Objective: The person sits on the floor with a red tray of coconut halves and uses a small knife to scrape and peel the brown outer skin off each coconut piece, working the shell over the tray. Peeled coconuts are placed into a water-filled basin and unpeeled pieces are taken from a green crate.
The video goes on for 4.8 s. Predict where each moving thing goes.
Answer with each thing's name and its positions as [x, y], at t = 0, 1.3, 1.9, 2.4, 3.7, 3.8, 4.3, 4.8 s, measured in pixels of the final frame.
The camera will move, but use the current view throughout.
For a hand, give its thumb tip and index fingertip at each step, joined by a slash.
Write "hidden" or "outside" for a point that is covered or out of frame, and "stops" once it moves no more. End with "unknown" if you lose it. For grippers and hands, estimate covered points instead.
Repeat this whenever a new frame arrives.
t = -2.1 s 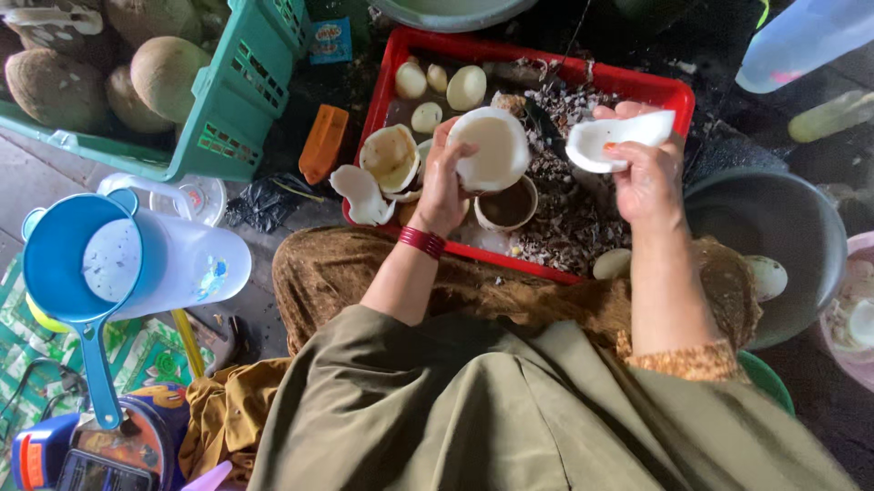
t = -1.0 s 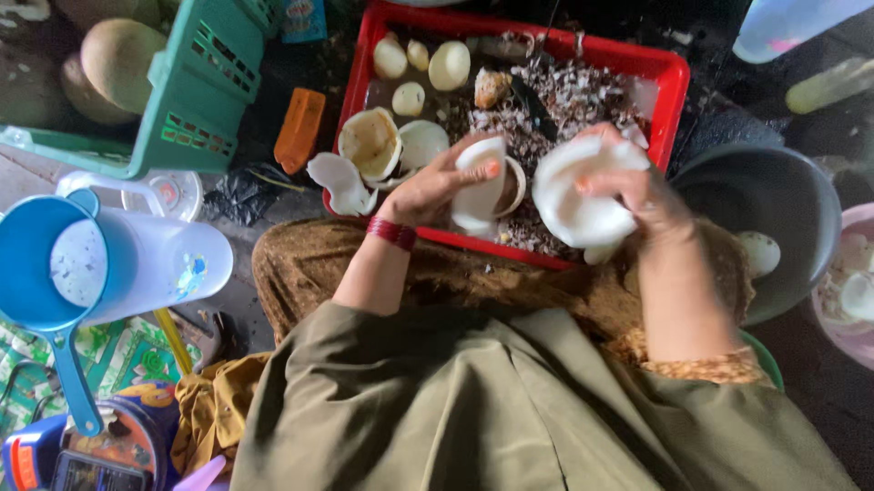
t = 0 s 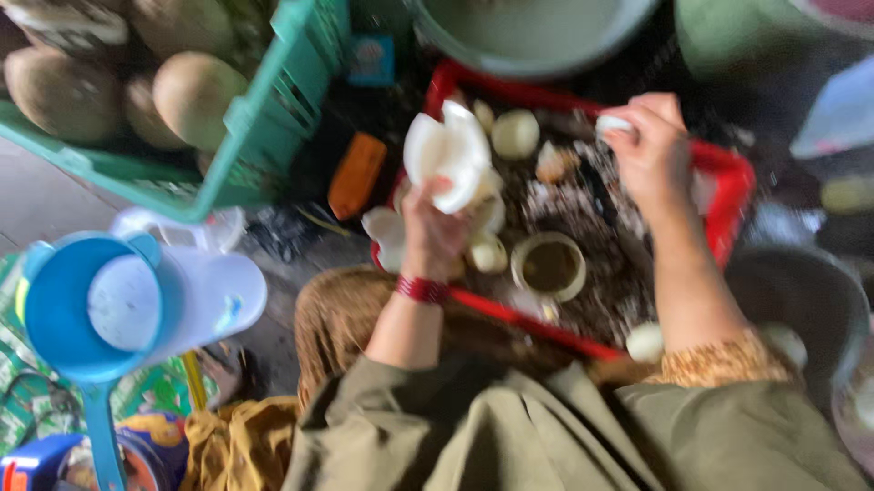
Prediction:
white peeled coconut half: [451, 164] [641, 224] [810, 280] hidden hidden hidden hidden hidden
curved white coconut flesh piece: [442, 150] [653, 215] [824, 275] hidden hidden hidden hidden hidden
small white coconut chunk: [615, 127] [690, 244] hidden hidden hidden hidden hidden hidden
round brown-skinned coconut: hidden outside outside outside outside outside outside [577, 123]
left hand: [437, 178]/[445, 158] [613, 230]/[610, 198] [635, 233]/[625, 191] [568, 189]/[558, 158] [452, 129]/[435, 108] [449, 130]/[433, 110] [454, 127]/[439, 103] [556, 204]/[518, 122]
right hand: [620, 129]/[616, 116] [670, 254]/[705, 222] [825, 298]/[814, 264] outside [476, 4]/outside outside outside [634, 94]/[632, 80]

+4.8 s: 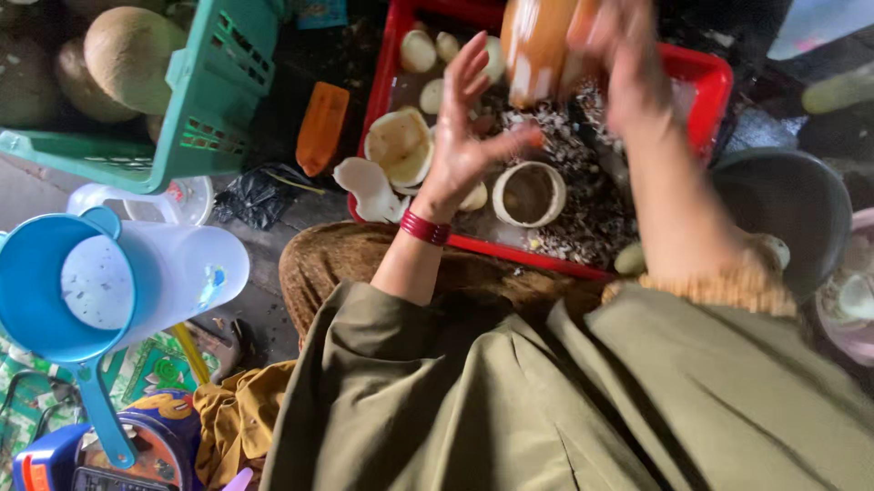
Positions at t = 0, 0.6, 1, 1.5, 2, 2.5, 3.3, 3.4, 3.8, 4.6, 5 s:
round brown-skinned coconut: [544, 44] [535, 189] [529, 183] [525, 184] [528, 184] [532, 181] [527, 192] [537, 194] stops
small black-handled peeling knife: hidden hidden hidden hidden hidden [548, 135] [515, 161] [520, 155] [541, 132] [730, 75] [716, 116]
left hand: [529, 135]/[482, 50] [548, 225]/[510, 134] [529, 222]/[500, 138] [532, 223]/[494, 135] [531, 221]/[498, 135] [552, 211]/[512, 139] [543, 216]/[525, 152] [541, 223]/[527, 155] [541, 223]/[529, 152] [545, 213]/[531, 145] [546, 219]/[533, 142]
right hand: [600, 5]/outside [595, 208]/[587, 177] [549, 170]/[560, 144] [570, 137]/[572, 128] [600, 119]/[606, 118] [551, 154]/[541, 133] [537, 159]/[534, 142] [548, 137]/[535, 131] [546, 153]/[534, 151] [713, 128]/[714, 114] outside

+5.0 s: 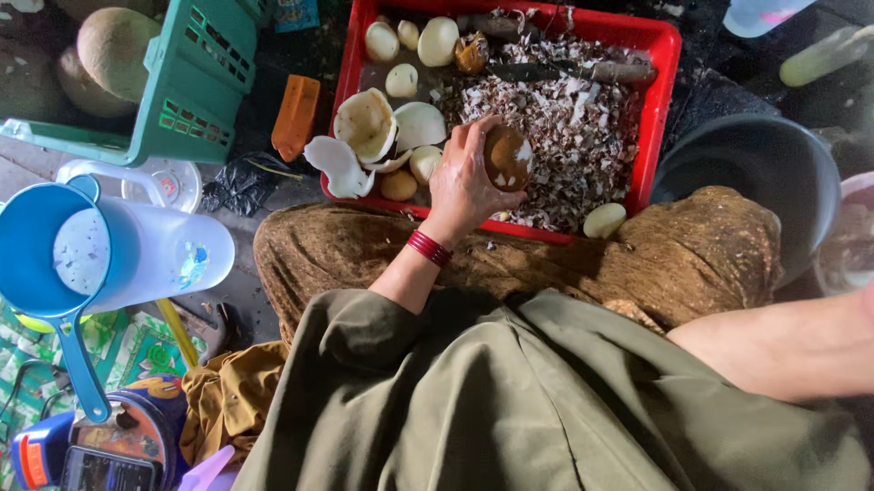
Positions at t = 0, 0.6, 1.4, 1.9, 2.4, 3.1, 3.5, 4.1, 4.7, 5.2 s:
round brown-skinned coconut: [503, 158] [499, 159] [486, 159] [496, 157] [491, 155] [480, 165] [481, 176] [498, 169] [489, 156] [488, 165]
small black-handled peeling knife: [664, 71] [657, 126] [462, 161] [499, 95] [499, 94] [458, 155] [465, 159] [481, 147] [497, 136] [491, 148]
left hand: [520, 195]/[498, 117] [521, 200]/[495, 112] [510, 174]/[491, 117] [513, 190]/[489, 118] [513, 186]/[484, 124] [505, 173]/[486, 111] [508, 173]/[486, 133] [511, 203]/[494, 132] [512, 185]/[497, 127] [518, 196]/[500, 129]
right hand: outside/[851, 130] [690, 89]/[655, 77] [496, 148]/[498, 137] [506, 129]/[497, 130] [508, 116]/[493, 114] [498, 155]/[496, 145] [507, 151]/[506, 147] [499, 127]/[502, 135] [503, 158]/[504, 149] [500, 160]/[500, 153]

